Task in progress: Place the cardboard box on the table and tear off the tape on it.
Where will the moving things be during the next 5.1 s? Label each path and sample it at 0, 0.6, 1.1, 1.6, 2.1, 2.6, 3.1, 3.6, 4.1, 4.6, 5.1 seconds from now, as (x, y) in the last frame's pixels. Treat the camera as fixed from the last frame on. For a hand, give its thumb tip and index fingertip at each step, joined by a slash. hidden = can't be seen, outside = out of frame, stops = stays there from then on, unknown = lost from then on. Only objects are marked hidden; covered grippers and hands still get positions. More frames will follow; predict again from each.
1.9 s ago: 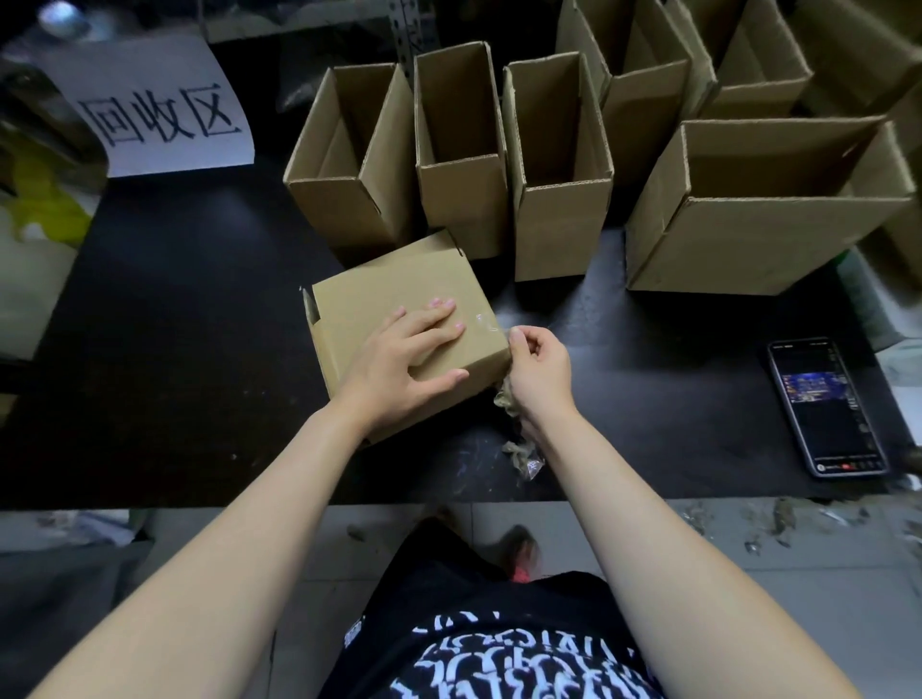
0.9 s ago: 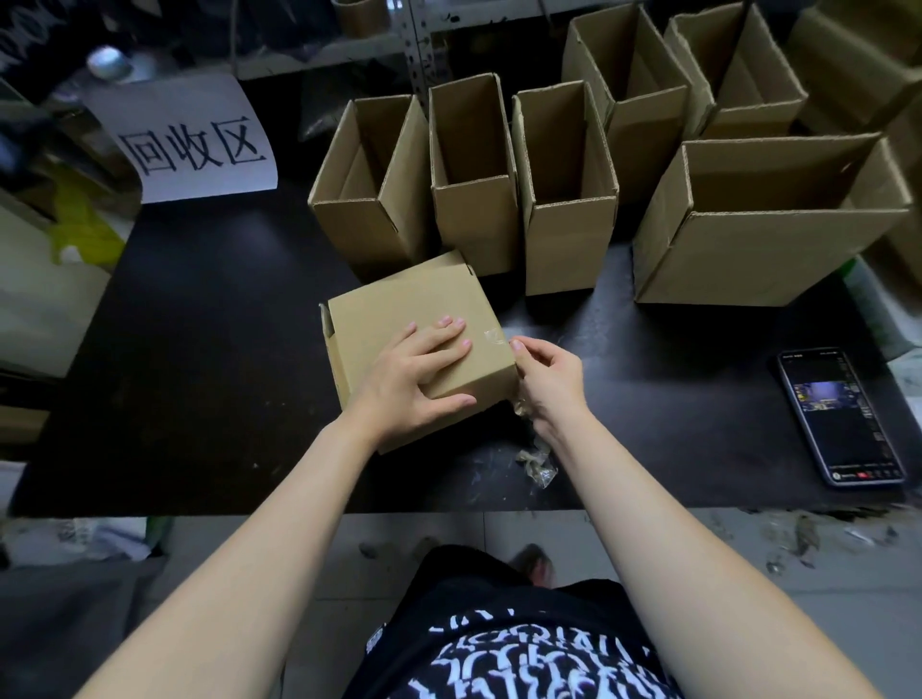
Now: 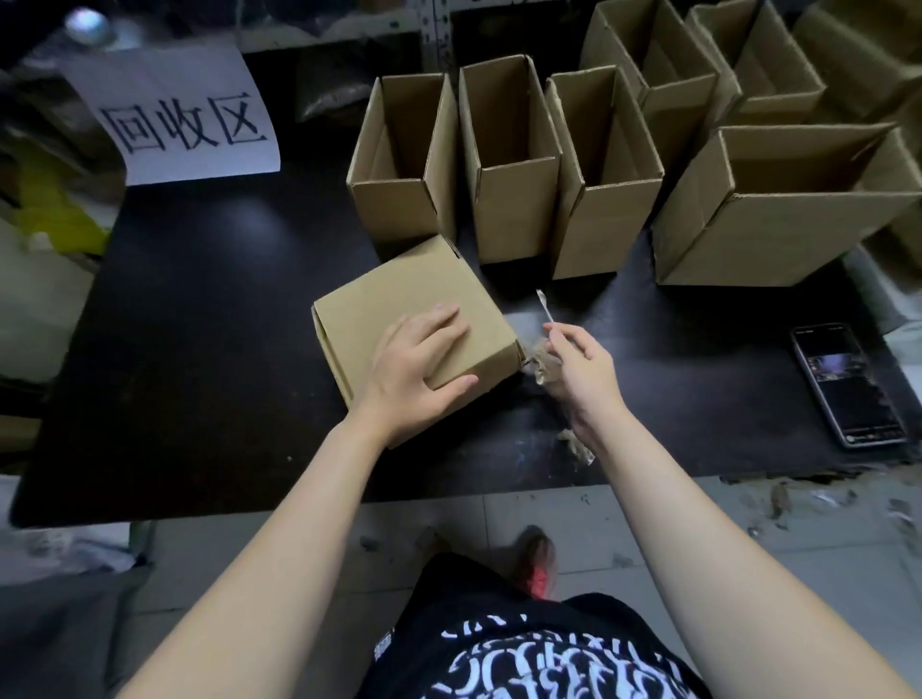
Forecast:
small brown cardboard box: (416, 334) (419, 291) (435, 295) (421, 295) (421, 291) (430, 291) (440, 291) (425, 296) (429, 299) (431, 294) (440, 300)
crumpled tape strip with brown paper bits: (542, 368) (526, 325) (507, 321) (513, 347) (484, 381) (489, 364) (518, 323) (561, 396) (551, 394) (549, 406) (568, 420)
left hand: (471, 375)/(461, 319) (471, 334)/(465, 244) (481, 344)/(439, 288) (461, 340)/(422, 271) (460, 335)/(427, 267) (464, 339)/(435, 268) (472, 342)/(446, 274) (427, 370)/(418, 278) (422, 358)/(399, 267) (420, 354)/(403, 267) (436, 347)/(392, 291)
right hand: (553, 331)/(540, 330) (557, 290)/(536, 292) (542, 286)/(521, 290) (557, 298)/(526, 298) (494, 333)/(486, 334) (506, 340)/(494, 322) (559, 315)/(548, 302) (573, 418)/(567, 408) (554, 399)/(550, 385) (558, 418)/(571, 423) (470, 385)/(512, 327)

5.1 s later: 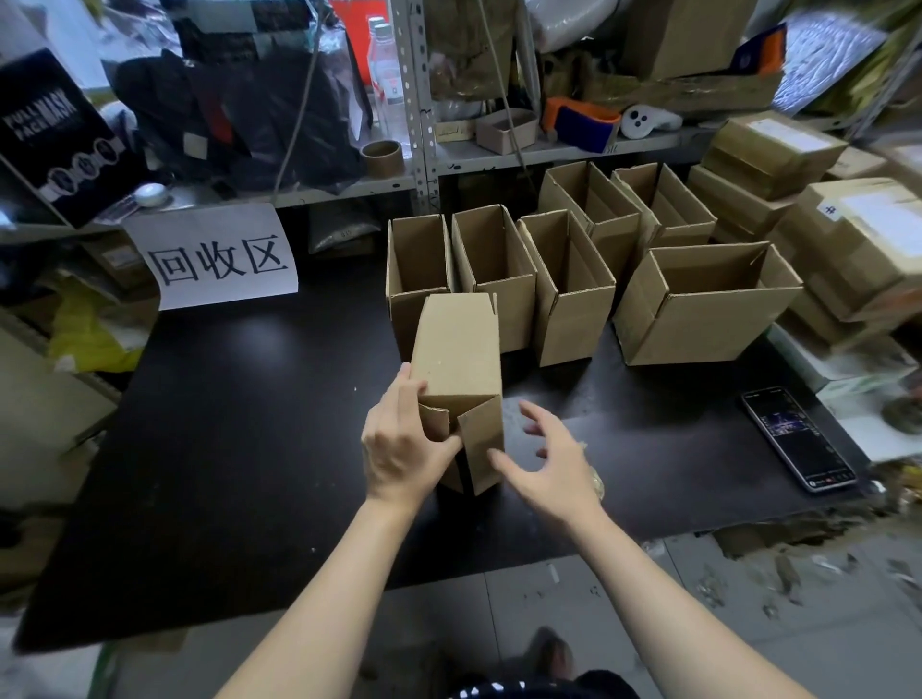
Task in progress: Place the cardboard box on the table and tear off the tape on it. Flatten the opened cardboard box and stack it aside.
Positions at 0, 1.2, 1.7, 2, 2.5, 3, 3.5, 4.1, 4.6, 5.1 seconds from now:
small brown cardboard box: (458, 386) (458, 403) (418, 398) (412, 406) (430, 423) (439, 447) (430, 492) (410, 517) (415, 482) (411, 455)
crumpled tape strip with brown paper bits: (596, 483) (596, 483) (596, 483) (596, 483) (596, 483) (596, 483) (596, 483) (538, 468) (549, 474) (568, 483)
small crumpled tape wad: (580, 510) (580, 510) (580, 510) (580, 510) (580, 510) (580, 510) (580, 510) (580, 494) (581, 482) (584, 494)
left hand: (457, 425)/(420, 381) (387, 393)/(373, 362) (405, 400)/(345, 378) (357, 424)/(333, 385) (361, 436)/(339, 429) (387, 484)/(327, 443) (346, 473)/(323, 466) (320, 506)/(323, 499) (333, 493)/(332, 488) (326, 482)/(326, 476)
right hand: (488, 455)/(517, 405) (483, 431)/(527, 379) (468, 481)/(474, 399) (460, 447)/(495, 385) (514, 458)/(508, 441) (446, 481)/(514, 458) (457, 540)/(508, 477) (546, 479)/(544, 469) (552, 504)/(563, 503) (541, 477)/(558, 453)

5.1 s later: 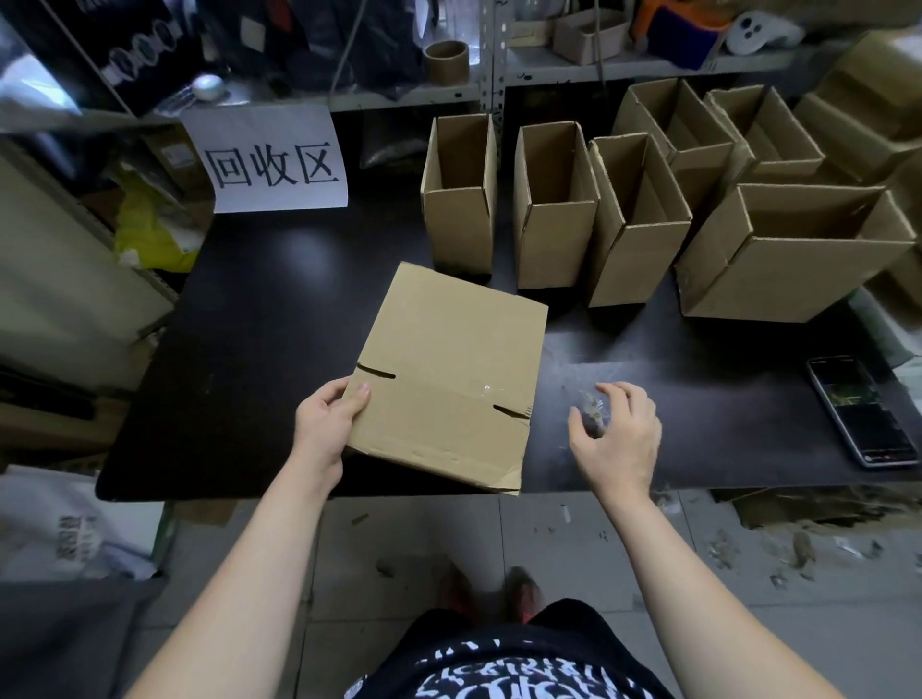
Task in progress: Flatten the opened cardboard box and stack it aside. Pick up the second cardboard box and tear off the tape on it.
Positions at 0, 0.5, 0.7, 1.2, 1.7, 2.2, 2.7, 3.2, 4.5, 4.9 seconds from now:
small brown cardboard box: (449, 376) (366, 346) (333, 323) (275, 272) (276, 274) (250, 263) (258, 265) stops
small brown cardboard box: (460, 193) (460, 193) (460, 193) (460, 193) (460, 193) (460, 193) (460, 193) (460, 193) (484, 285) (496, 324)
left hand: (368, 387)/(368, 382) (283, 372)/(284, 370) (254, 350)/(243, 343) (197, 282)/(197, 282) (208, 287)/(184, 276) (263, 269)/(244, 218) (392, 281)/(376, 208) (416, 271)/(400, 213) (465, 380)/(443, 335) (483, 414)/(457, 370)
right hand: (578, 412)/(599, 390) (439, 377)/(449, 343) (399, 348)/(402, 314) (297, 283)/(310, 259) (282, 287)/(308, 269) (348, 286)/(367, 251) (478, 295)/(495, 254) (471, 275)/(493, 236) (510, 373)/(515, 331) (535, 407)/(535, 357)

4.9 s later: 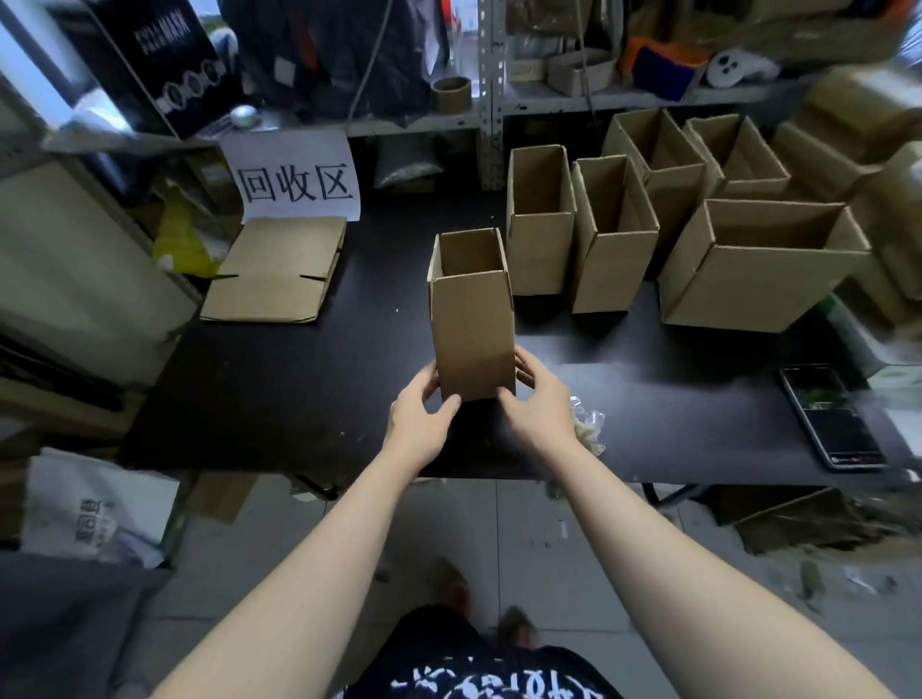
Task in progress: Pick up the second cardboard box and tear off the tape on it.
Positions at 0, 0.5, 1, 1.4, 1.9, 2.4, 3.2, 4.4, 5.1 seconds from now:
small brown cardboard box: (471, 314) (474, 290) (474, 307) (482, 305) (484, 306) (473, 300) (447, 306) (452, 313) (454, 316)
left hand: (457, 396)/(437, 357) (446, 363)/(431, 327) (444, 328)/(447, 308) (448, 319)/(449, 318) (445, 318)/(451, 320) (458, 324)/(458, 318) (456, 342)/(458, 298) (487, 343)/(476, 319) (493, 339)/(479, 318)
right hand: (505, 391)/(506, 346) (507, 353)/(514, 315) (508, 325)/(509, 311) (512, 326)/(519, 317) (489, 336)/(507, 293) (485, 331)/(494, 299) (482, 326)/(475, 328) (498, 336)/(510, 341) (500, 338)/(503, 340)

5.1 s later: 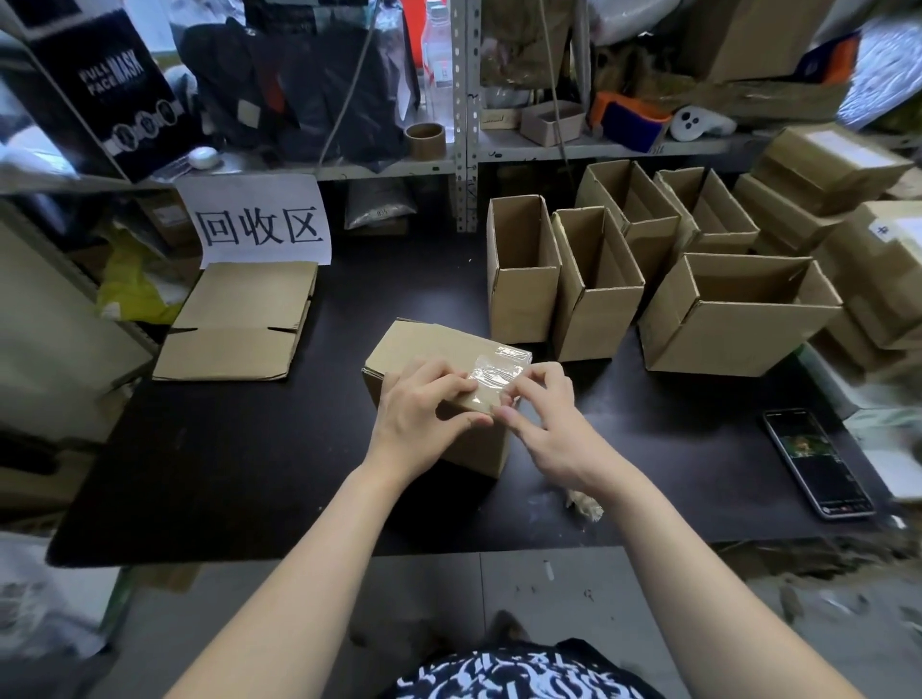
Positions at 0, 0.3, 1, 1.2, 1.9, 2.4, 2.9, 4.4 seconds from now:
small brown cardboard box: (448, 389) (449, 388) (449, 388) (453, 385) (449, 378) (442, 369) (442, 368) (457, 369)
thin clear tape strip: hidden hidden (519, 384) (527, 375) (549, 371) (528, 373) (520, 374) (514, 380)
left hand: (491, 413)/(473, 387) (490, 411)/(474, 378) (477, 414)/(469, 374) (479, 412)/(473, 368) (487, 417)/(456, 385) (487, 406)/(472, 372) (479, 401)/(469, 369) (465, 403)/(469, 372)
right hand: (499, 411)/(502, 415) (494, 410)/(510, 370) (494, 420)/(500, 424) (517, 397)/(525, 404) (580, 377)/(583, 360) (549, 377)/(552, 380) (509, 382)/(528, 371) (537, 383)/(537, 380)

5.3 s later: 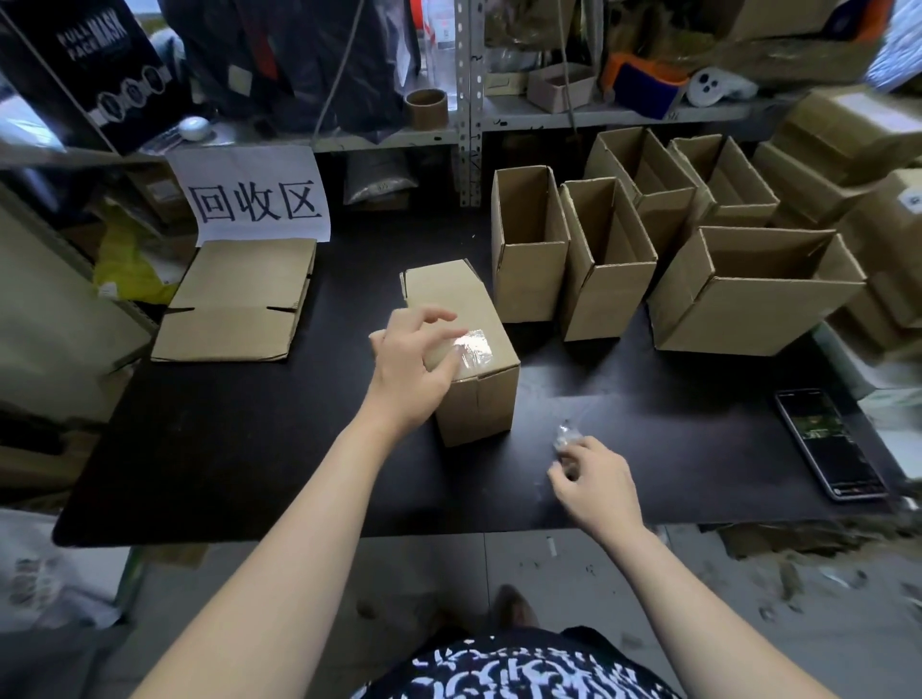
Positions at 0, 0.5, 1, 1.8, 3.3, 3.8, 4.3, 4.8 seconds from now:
small brown cardboard box: (462, 350) (463, 351) (449, 338) (463, 369) (484, 348) stops
left hand: (459, 349)/(468, 336) (459, 391)/(450, 358) (413, 306)/(405, 290) (441, 354)/(408, 311) (443, 359)/(452, 351) (445, 360)/(452, 361) (455, 360)/(459, 349) (465, 364)/(469, 362)
right hand: (555, 469)/(558, 473) (496, 418)/(505, 373) (490, 412)/(519, 370) (518, 374)/(537, 353) (512, 381)/(511, 348) (518, 384)/(514, 358) (527, 384)/(522, 359) (533, 381)/(520, 351)

